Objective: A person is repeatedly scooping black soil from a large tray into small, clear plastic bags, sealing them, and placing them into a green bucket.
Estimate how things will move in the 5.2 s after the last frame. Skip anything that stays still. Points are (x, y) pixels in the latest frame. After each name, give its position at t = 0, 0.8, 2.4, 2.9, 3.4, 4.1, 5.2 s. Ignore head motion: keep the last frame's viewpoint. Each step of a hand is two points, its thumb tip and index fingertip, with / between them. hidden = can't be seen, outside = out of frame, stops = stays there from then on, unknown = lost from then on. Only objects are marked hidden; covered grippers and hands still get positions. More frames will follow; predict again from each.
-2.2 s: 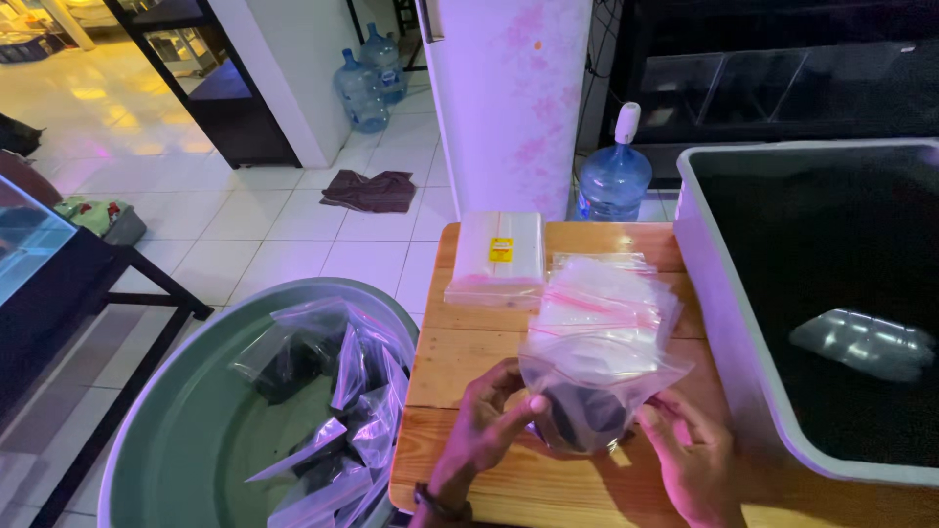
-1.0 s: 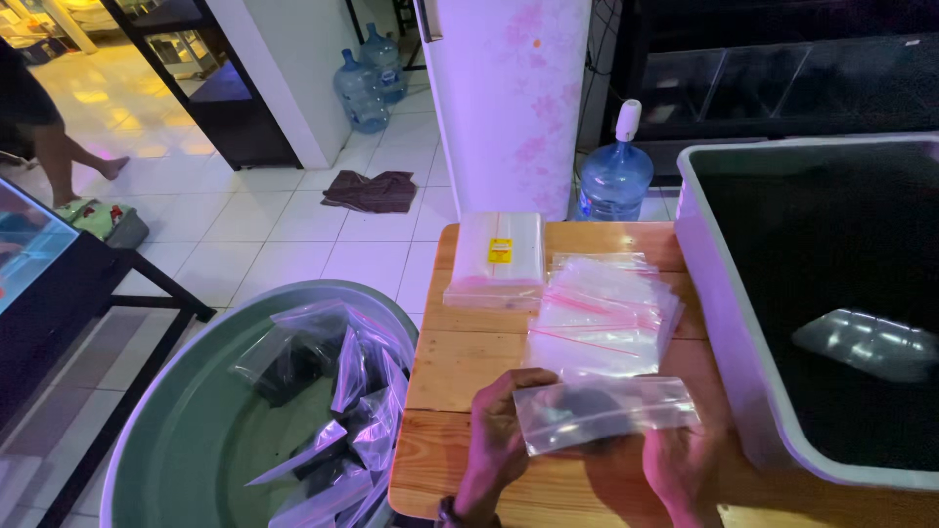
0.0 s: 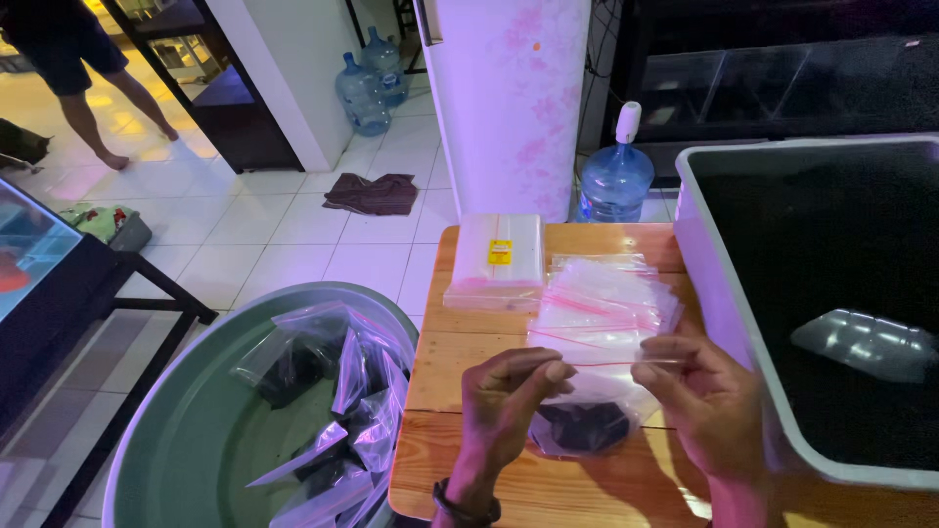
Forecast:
clear zip bag filled with black soil: (587, 405) (591, 416) (595, 403) (579, 409) (352, 435) (205, 506) outside
left hand: (563, 365)/(566, 365) (587, 378)/(582, 371) (571, 378)/(545, 326) (519, 405)/(515, 392) (244, 445)/(242, 434) (124, 516)/(132, 510) (185, 520)/outside
right hand: (637, 368)/(648, 349) (596, 382)/(595, 374) (672, 397)/(681, 329) unknown

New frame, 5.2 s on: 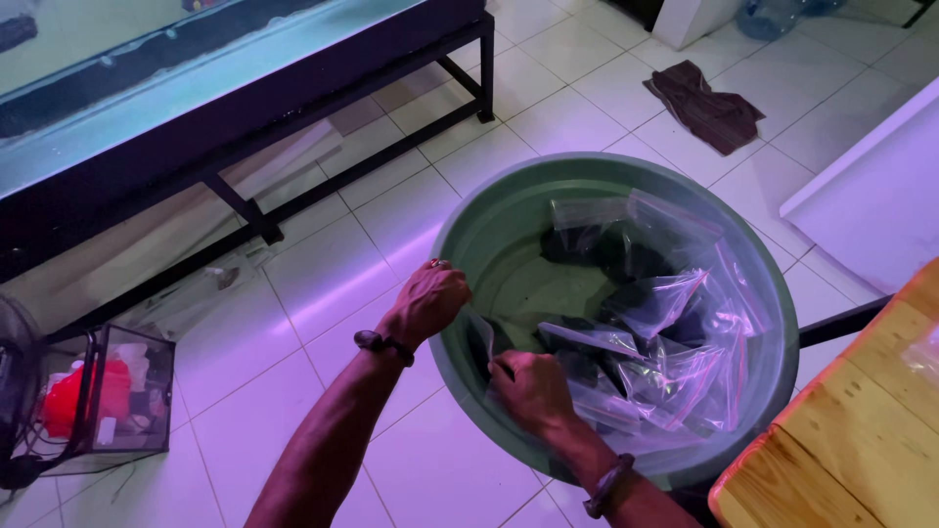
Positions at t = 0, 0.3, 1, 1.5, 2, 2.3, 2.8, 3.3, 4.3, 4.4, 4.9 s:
left hand: (464, 290)/(456, 306) (464, 298)/(458, 310) (671, 350)/(686, 339) outside outside outside outside outside outside outside outside
right hand: (490, 367)/(494, 375) (483, 371)/(491, 384) (689, 368)/(690, 346) outside outside outside outside outside outside outside outside

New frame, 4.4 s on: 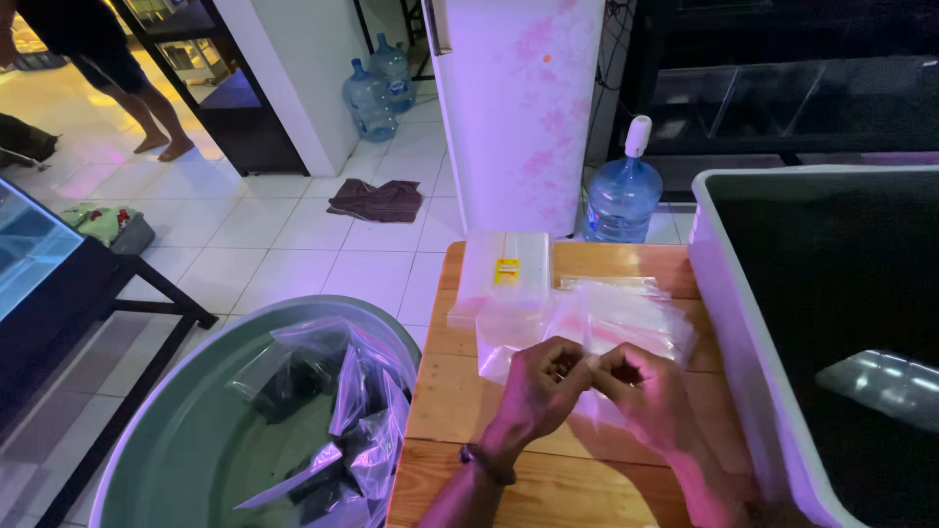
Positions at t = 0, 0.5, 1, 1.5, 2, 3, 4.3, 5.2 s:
clear zip bag with red seal line: (540, 352) (535, 348) (532, 349) (521, 356) (534, 358) (672, 366) (734, 396) (767, 370)
clear plastic scoop: (882, 387) (882, 387) (882, 387) (882, 387) (882, 387) (882, 387) (870, 413) outside
left hand: (595, 360)/(590, 366) (587, 356)/(586, 359) (588, 355)/(590, 354) (589, 354)/(585, 363) (583, 354)/(571, 377) (653, 377)/(628, 350) (721, 359)/(700, 354) (753, 337)/(727, 332)
right hand: (584, 371)/(595, 381) (592, 367)/(585, 372) (589, 370)/(590, 366) (588, 364)/(585, 358) (612, 352)/(610, 356) (733, 354)/(701, 290) (907, 448)/(874, 380) outside/(934, 276)

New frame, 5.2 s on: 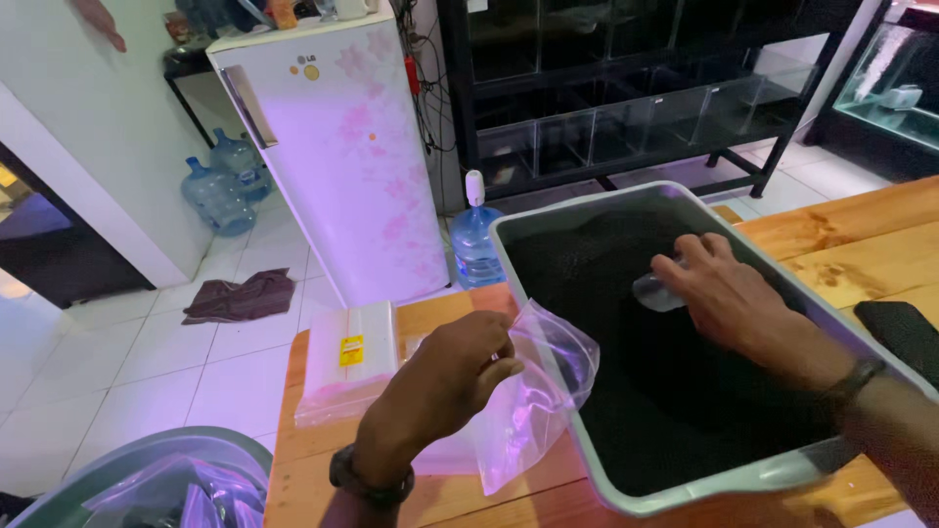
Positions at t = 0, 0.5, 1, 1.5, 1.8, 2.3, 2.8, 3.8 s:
clear zip bag with red seal line: (537, 390) (556, 377) (564, 375) (573, 379) (573, 384) (567, 383) (566, 387) (572, 390)
clear plastic scoop: (669, 289) (639, 342) (661, 306) (627, 324) (597, 313) (701, 322) (654, 344) (600, 327)
left hand: (522, 365)/(501, 367) (529, 364)/(513, 374) (539, 356)/(542, 354) (552, 356)/(559, 355) (547, 359)/(550, 357) (545, 365)/(550, 362) (547, 370)/(548, 367) (552, 372)/(557, 365)
right hand: (693, 303)/(658, 272) (642, 359)/(613, 326) (667, 349)/(654, 295) (667, 360)/(613, 289) (644, 326)/(579, 298) (737, 349)/(694, 289) (672, 368)/(641, 335) (660, 350)/(588, 311)

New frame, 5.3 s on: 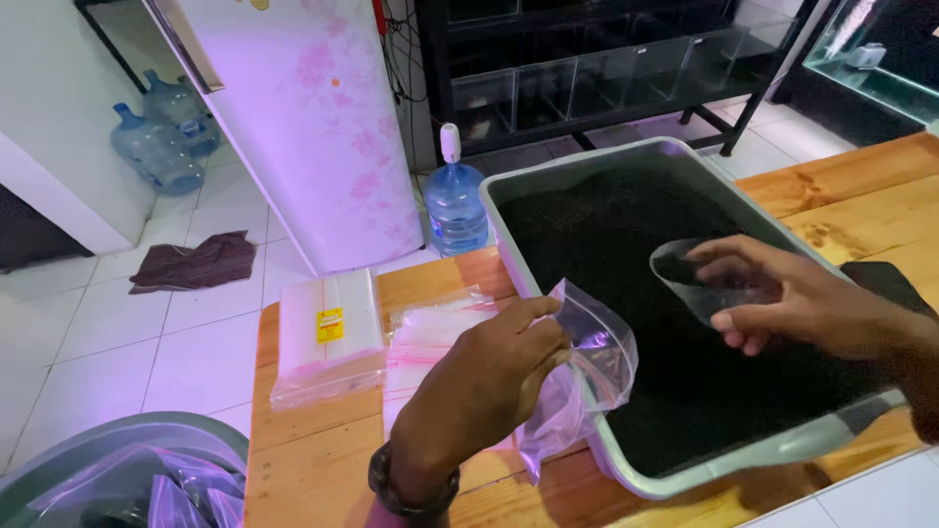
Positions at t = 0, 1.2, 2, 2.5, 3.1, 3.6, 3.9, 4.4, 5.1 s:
clear plastic scoop: (704, 282) (673, 337) (700, 294) (628, 314) (697, 340) (655, 356) (689, 313) (642, 319) (699, 315)
left hand: (560, 353)/(564, 355) (549, 362)/(557, 359) (553, 363)/(559, 361) (555, 365)/(569, 355) (546, 369)/(553, 372) (549, 372)/(555, 372) (546, 370)/(550, 373) (552, 372)/(562, 367) (550, 370)/(556, 376)
right hand: (713, 324)/(690, 264) (704, 353)/(670, 325) (717, 348)/(683, 281) (688, 341)/(607, 293) (750, 355)/(699, 315) (672, 391)/(630, 346) (706, 365)/(665, 301) (696, 354)/(624, 285) (740, 335)/(702, 296)

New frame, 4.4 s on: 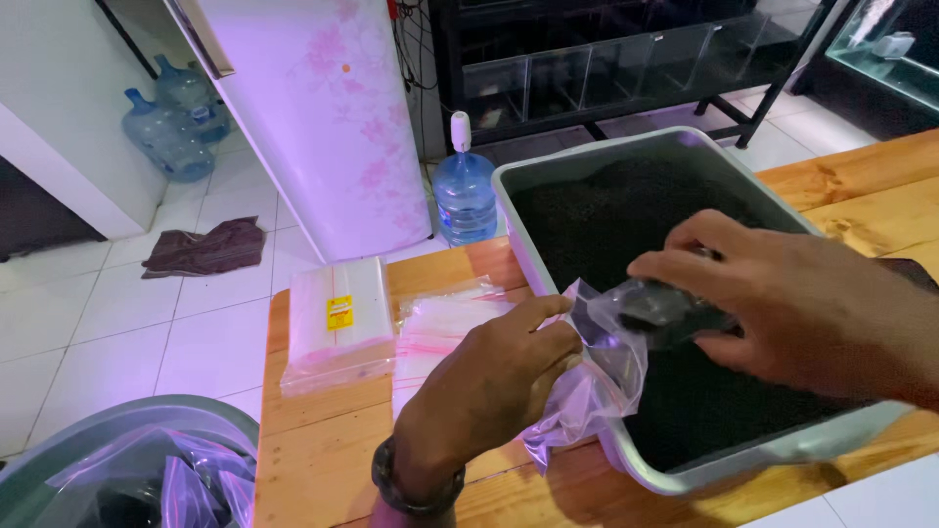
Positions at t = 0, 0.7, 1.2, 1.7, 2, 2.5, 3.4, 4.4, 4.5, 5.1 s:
clear plastic scoop: (657, 311) (714, 309) (662, 330) (703, 275) (683, 300) (679, 294) (658, 338) (671, 312) (652, 319) (702, 332)
right hand: (713, 348)/(640, 277) (756, 330)/(718, 289) (682, 366)/(652, 326) (716, 335)/(696, 256) (727, 338)/(672, 263) (732, 325)/(678, 253) (674, 370)/(640, 327) (729, 350)/(663, 279) (716, 346)/(635, 295) (745, 353)/(703, 310)

